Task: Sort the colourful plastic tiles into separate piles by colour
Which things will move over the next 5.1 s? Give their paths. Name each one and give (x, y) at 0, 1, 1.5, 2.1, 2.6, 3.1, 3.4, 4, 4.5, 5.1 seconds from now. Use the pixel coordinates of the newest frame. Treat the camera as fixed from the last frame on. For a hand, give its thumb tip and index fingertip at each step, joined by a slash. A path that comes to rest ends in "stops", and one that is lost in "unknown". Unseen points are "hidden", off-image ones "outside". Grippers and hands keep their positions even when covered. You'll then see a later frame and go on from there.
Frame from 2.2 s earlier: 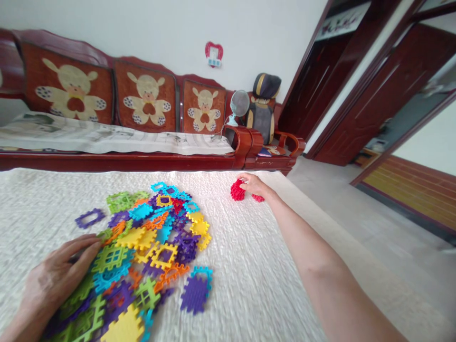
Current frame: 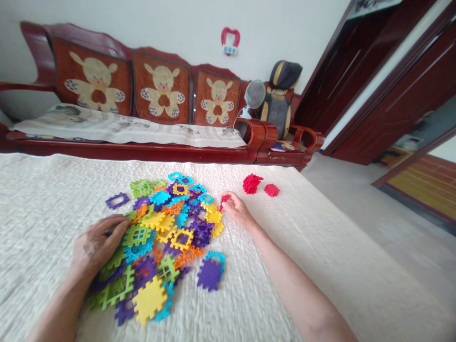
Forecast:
red plastic frame tile: (224, 200) (232, 206) (260, 172) (259, 176) stops
solid yellow plastic tile: (214, 216) (214, 216) (214, 216) (214, 216) (214, 216) (214, 216) (214, 216) (212, 208) (203, 209) (184, 220)
left hand: (125, 223)/(127, 222) (126, 223)/(126, 222) (126, 222)/(127, 222) (126, 222)/(128, 223) (126, 222)/(128, 221) (115, 219)/(120, 218) (118, 220)/(123, 220) stops
right hand: (225, 204)/(221, 196) (233, 210)/(228, 202) (261, 174)/(257, 172) (260, 178)/(257, 173) (200, 205)/(200, 193) (131, 230)/(141, 215) (161, 217)/(155, 210) (209, 210)/(211, 201) (207, 214)/(206, 204) (208, 208)/(206, 204)

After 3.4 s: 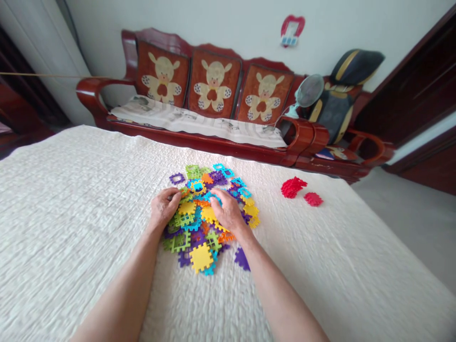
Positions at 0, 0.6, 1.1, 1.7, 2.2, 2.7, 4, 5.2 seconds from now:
purple plastic frame tile: hidden hidden hidden hidden hidden (241, 204) (271, 208) (301, 211)
solid yellow plastic tile: (251, 210) (250, 202) (244, 201) (227, 206) stops
right hand: (212, 199)/(207, 192) (247, 203)/(249, 196) (246, 207)/(245, 197) (249, 201)/(246, 197) (246, 204)/(242, 201) (248, 204)/(243, 202) (273, 211)/(280, 199) (296, 213)/(303, 210)

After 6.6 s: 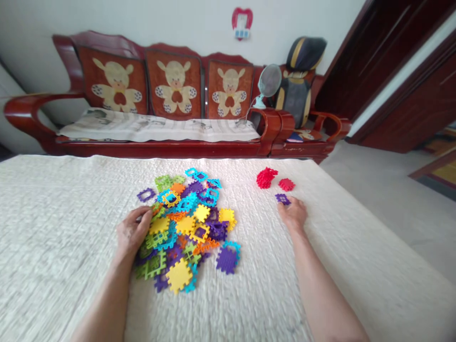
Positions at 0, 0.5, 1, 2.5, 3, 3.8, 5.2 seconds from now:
purple plastic frame tile: hidden hidden hidden (214, 215) (216, 210) (214, 211) (230, 195)
right hand: (281, 203)/(288, 197) (280, 202)/(286, 196) (232, 221)/(227, 215) (216, 213)/(213, 207) (218, 211)/(218, 210) (216, 208)/(212, 209) (238, 195)/(236, 196)

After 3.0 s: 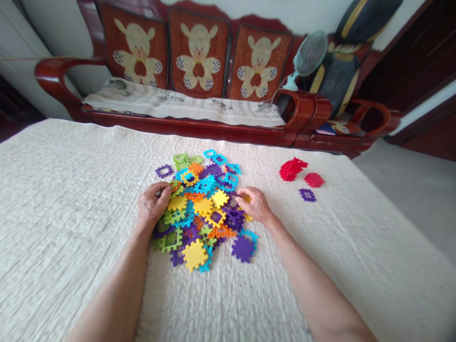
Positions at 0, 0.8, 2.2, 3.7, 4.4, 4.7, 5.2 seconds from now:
purple plastic frame tile: (235, 197) (232, 197) (251, 183) (286, 211) (314, 197) (310, 195) (309, 195)
left hand: (169, 188)/(171, 188) (169, 188)/(171, 188) (170, 188)/(171, 188) (165, 215)/(165, 208) stops
right hand: (237, 198)/(236, 197) (235, 194)/(231, 195) (259, 185)/(256, 185) (282, 219)/(289, 205) (306, 205)/(317, 197) (306, 199)/(316, 192) (304, 198)/(314, 193)

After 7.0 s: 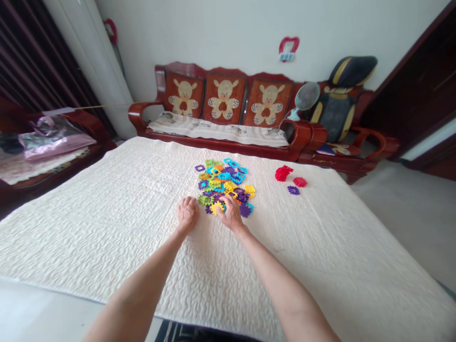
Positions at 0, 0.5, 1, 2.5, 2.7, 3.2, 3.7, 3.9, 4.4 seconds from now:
solid yellow plastic tile: (217, 207) (224, 204) (223, 203) (226, 201) stops
left hand: (195, 204)/(197, 200) (197, 207)/(198, 204) (197, 207)/(198, 204) (197, 206)/(198, 204) (197, 206)/(198, 205) (197, 206)/(198, 205) (197, 207)/(198, 204) (197, 207)/(198, 204) (201, 207)/(202, 208)
right hand: (219, 208)/(219, 200) (222, 210)/(221, 203) (216, 216)/(212, 211) (217, 217)/(214, 210) (212, 216)/(217, 207) (215, 221)/(210, 213) (209, 219)/(218, 214) (210, 218)/(218, 213) (213, 216)/(219, 213)

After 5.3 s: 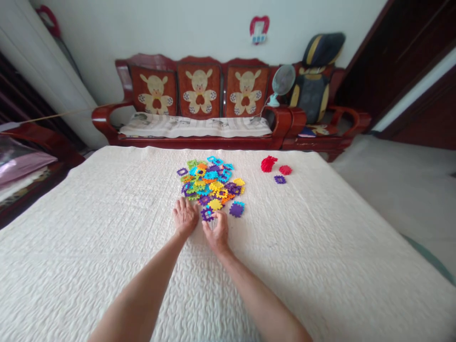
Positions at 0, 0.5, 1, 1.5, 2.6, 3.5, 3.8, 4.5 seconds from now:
purple plastic window tile: (208, 214) (279, 179) stops
purple plastic frame tile: (233, 188) (233, 188) (233, 188) (233, 188) (233, 188) (231, 187) (232, 186) (253, 191)
right hand: (206, 222)/(211, 217) (275, 182)/(282, 181) (278, 180)/(284, 178) (277, 180)/(283, 178) (268, 185)/(269, 180) (230, 190)/(233, 183) (230, 188)/(231, 183) (254, 195)/(256, 189)

